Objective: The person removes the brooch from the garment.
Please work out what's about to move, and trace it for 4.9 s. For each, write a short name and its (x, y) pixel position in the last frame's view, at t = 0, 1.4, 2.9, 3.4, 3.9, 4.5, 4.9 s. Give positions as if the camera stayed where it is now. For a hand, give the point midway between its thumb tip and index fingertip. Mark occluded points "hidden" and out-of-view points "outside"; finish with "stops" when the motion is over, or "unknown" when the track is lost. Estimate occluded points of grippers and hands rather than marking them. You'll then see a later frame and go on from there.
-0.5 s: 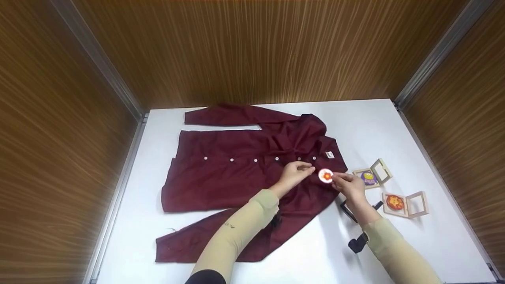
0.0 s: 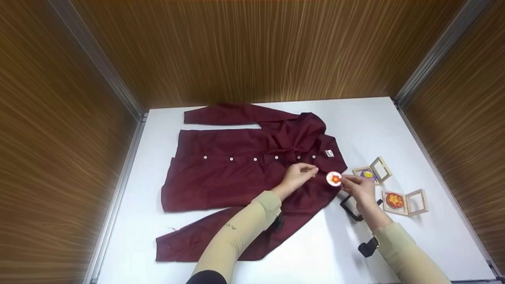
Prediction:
round white brooch with red-orange flower: (335, 179) (350, 187) (357, 203) (358, 206) stops
left hand: (321, 168) (330, 172) (331, 178) (331, 178) (330, 178) (325, 176) (320, 175)
right hand: (343, 175) (358, 179) (361, 195) (363, 197) (366, 199) (360, 191) (356, 187)

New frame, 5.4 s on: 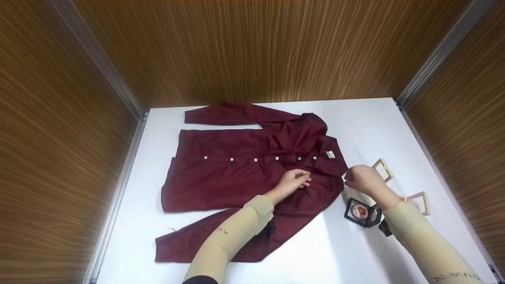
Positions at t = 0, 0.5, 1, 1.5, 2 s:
left hand: (314, 174) (304, 170) (288, 165) (268, 165) (254, 165)
right hand: (352, 181) (340, 171) (330, 163) stops

